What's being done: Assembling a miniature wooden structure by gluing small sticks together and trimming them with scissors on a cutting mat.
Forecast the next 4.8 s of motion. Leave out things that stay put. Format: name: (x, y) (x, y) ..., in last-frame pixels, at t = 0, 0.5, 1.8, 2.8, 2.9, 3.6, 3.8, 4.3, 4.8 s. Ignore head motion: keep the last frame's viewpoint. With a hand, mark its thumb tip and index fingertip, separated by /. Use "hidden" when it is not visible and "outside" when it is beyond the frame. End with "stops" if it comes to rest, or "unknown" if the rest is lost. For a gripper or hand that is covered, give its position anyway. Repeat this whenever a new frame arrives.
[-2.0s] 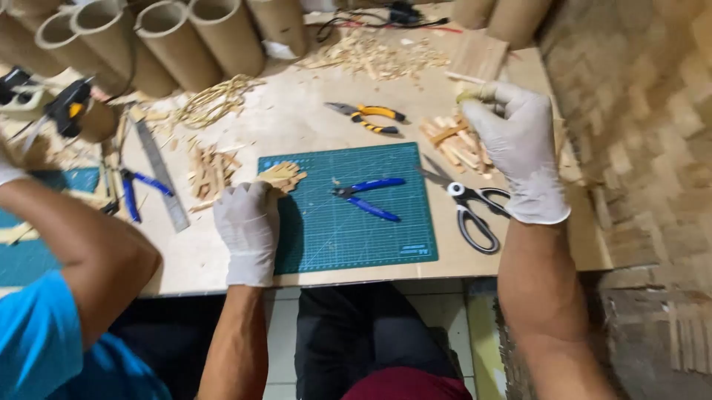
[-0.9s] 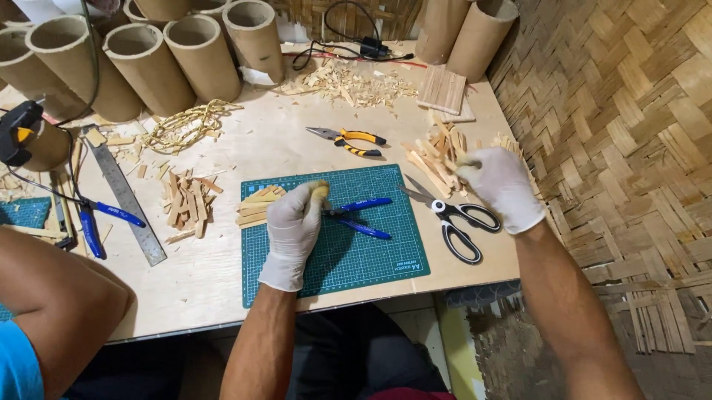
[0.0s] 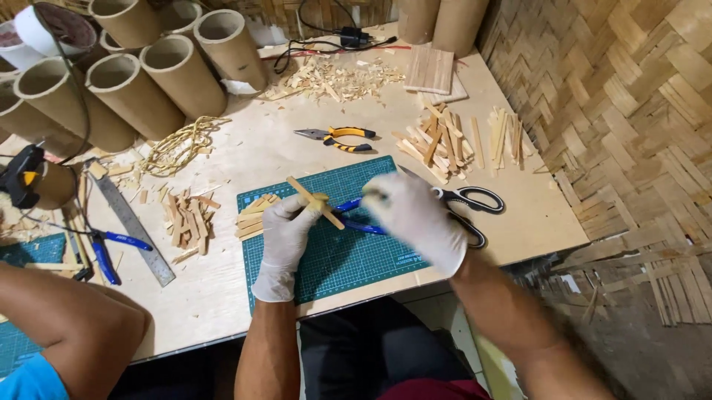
pale wooden craft stick: (315, 203) (327, 195) (323, 214) (328, 213) (326, 218) (319, 218) (319, 218) (312, 219) (323, 209)
short pale wooden stick piece: hidden hidden hidden (327, 229) (327, 231) (323, 230) (320, 229) (309, 224) hidden
left hand: (329, 202)/(327, 201) (331, 199)/(324, 191) (247, 207)/(247, 202) (330, 235)/(324, 226) (329, 236)/(324, 229) (329, 238)/(324, 233) (317, 237)/(311, 225) (312, 221)/(307, 212) (322, 228)/(314, 210)
right hand: (364, 198)/(362, 193) (389, 143)/(392, 139) (327, 220)/(324, 218) (331, 214)/(324, 211) (330, 217)/(321, 214) (318, 232)/(319, 220) (320, 230)/(320, 219) (318, 229)/(316, 214) (321, 222)/(324, 211)

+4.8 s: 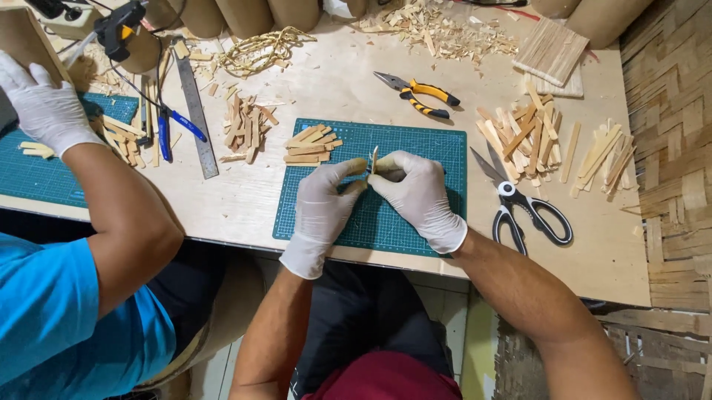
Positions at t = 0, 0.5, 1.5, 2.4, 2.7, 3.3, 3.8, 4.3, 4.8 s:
black and white scissors: (514, 198) (514, 198) (514, 198) (514, 198) (511, 202) (529, 210) (395, 296) (400, 278) (386, 264)
pale wooden craft stick: (373, 163) (367, 159) (371, 166) (345, 163) (344, 168) (337, 174) (327, 200) (347, 212) (356, 213)
short pale wooden stick piece: hidden hidden hidden (333, 186) (332, 188) (324, 195) (315, 221) (333, 231) (343, 232)
left hand: (365, 182)/(363, 161) (373, 181)/(368, 174) (373, 190)/(370, 171) (332, 184)/(343, 186) (332, 188)/(345, 193) (325, 194)/(336, 206) (312, 221)/(329, 234) (331, 232)/(346, 241) (343, 231)/(351, 248)
right hand: (366, 176)/(373, 166) (367, 178)/(367, 160) (365, 177)/(363, 172) (517, 198)/(530, 178) (501, 237)/(548, 224) (533, 243)/(521, 238) (438, 362)/(377, 251) (390, 316)/(403, 308) (371, 293)/(386, 292)

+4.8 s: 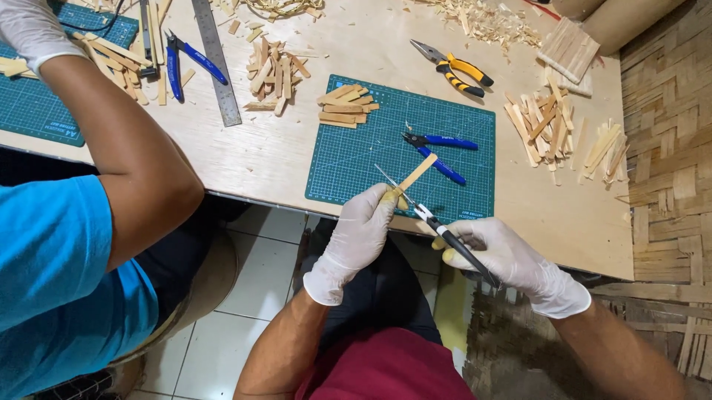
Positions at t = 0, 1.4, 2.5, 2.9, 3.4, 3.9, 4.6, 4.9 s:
black and white scissors: (438, 228) (423, 208) (426, 213) (505, 163) stops
pale wooden craft stick: (415, 174) (407, 173) (390, 141) (390, 141) (385, 141) (383, 125) (422, 132) (414, 134)
short pale wooden stick piece: (395, 193) (392, 193) (386, 190) (345, 150) (352, 138) (364, 144) (396, 144) (391, 144)
left hand: (395, 192)/(402, 210) (388, 196)/(395, 204) (388, 196)/(399, 205) (346, 151)/(351, 152) (359, 142)/(358, 137) (373, 148)/(369, 142) (402, 144)/(393, 136) (398, 145)/(387, 134)
right hand: (430, 253)/(436, 254) (412, 227)/(438, 249) (425, 239)/(451, 249) (511, 182)/(527, 190) (393, 148)/(397, 143) (397, 129)/(401, 132) (408, 126)/(405, 124) (403, 131)/(402, 126)

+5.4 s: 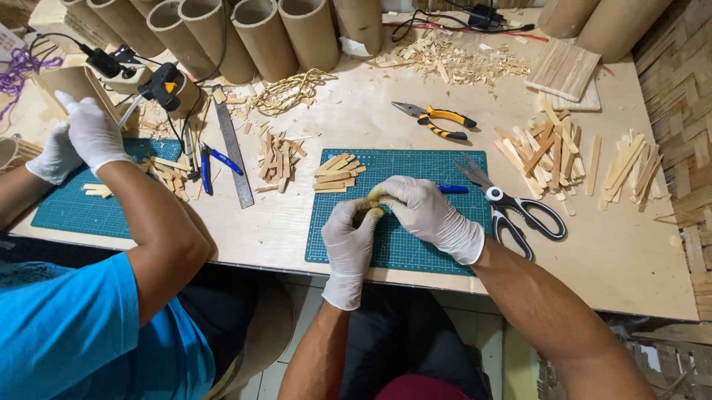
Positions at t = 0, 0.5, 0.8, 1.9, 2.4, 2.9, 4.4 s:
right hand: (377, 196)/(370, 194) (369, 206)/(370, 179) (370, 205)/(368, 179) (377, 210)/(374, 196) (375, 207)/(371, 193) (376, 208)/(373, 192) (373, 203)/(373, 191)

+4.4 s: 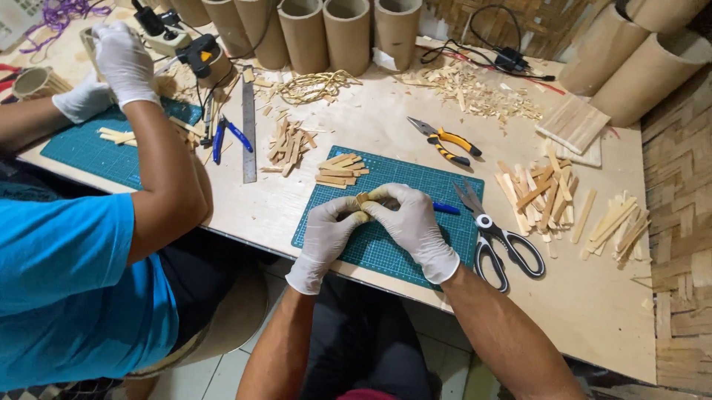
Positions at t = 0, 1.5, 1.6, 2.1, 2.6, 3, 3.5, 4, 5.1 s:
pale wooden craft stick: (363, 199) (371, 182) stops
short pale wooden stick piece: hidden hidden hidden hidden hidden (381, 200) (376, 208) (364, 207) hidden
reddish-brown wooden craft stick: hidden hidden hidden (533, 166) (551, 151) (402, 180) (381, 195) (351, 190) (370, 204)
left hand: (371, 212)/(369, 202) (380, 202)/(383, 197) (380, 201)/(382, 200) (377, 206)/(375, 202) (382, 207)/(382, 203) (382, 208)/(380, 201) (378, 214)/(374, 200) (367, 207)/(362, 202) (374, 214)/(368, 202)
right hand: (365, 204)/(368, 193) (518, 162)/(524, 155) (504, 195)/(513, 193) (533, 176)/(528, 182) (547, 157)/(551, 154) (397, 182)/(395, 173) (385, 197)/(380, 190) (372, 215)/(375, 198) (372, 218)/(374, 214)

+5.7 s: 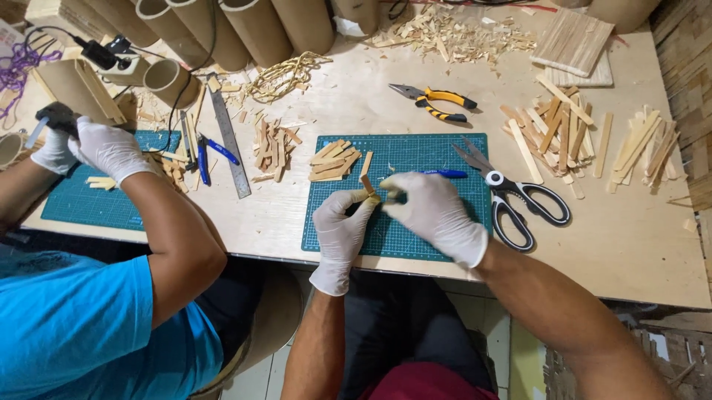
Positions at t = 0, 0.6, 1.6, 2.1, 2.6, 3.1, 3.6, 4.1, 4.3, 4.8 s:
black and white scissors: (503, 187) (503, 187) (503, 187) (503, 187) (503, 187) (503, 187) (503, 187) (502, 188) (503, 192) (459, 298)
short pale wooden stick piece: hidden hidden hidden hidden (386, 221) (386, 223) (395, 221) (364, 217) (361, 219) (357, 236)
reddish-brown wooden craft stick: (368, 187) (371, 185) (375, 185) (373, 183) (378, 177) (392, 195) (402, 196) (363, 187) (366, 192) (368, 213)
left hand: (379, 197)/(371, 193) (377, 197)/(371, 194) (385, 197)/(374, 195) (378, 199)/(374, 193) (394, 226)/(392, 206) (385, 227)/(397, 225) (397, 224)/(411, 230) (367, 214)/(382, 219) (364, 219)/(376, 228) (358, 236)/(367, 251)
right hand: (386, 205)/(382, 190) (375, 195)/(375, 180) (372, 197)/(375, 186) (372, 198)/(370, 186) (381, 200)/(381, 193) (386, 219)/(387, 214) (446, 224)/(452, 200) (500, 220)/(543, 221) (515, 216)/(534, 222) (487, 334)/(448, 306)

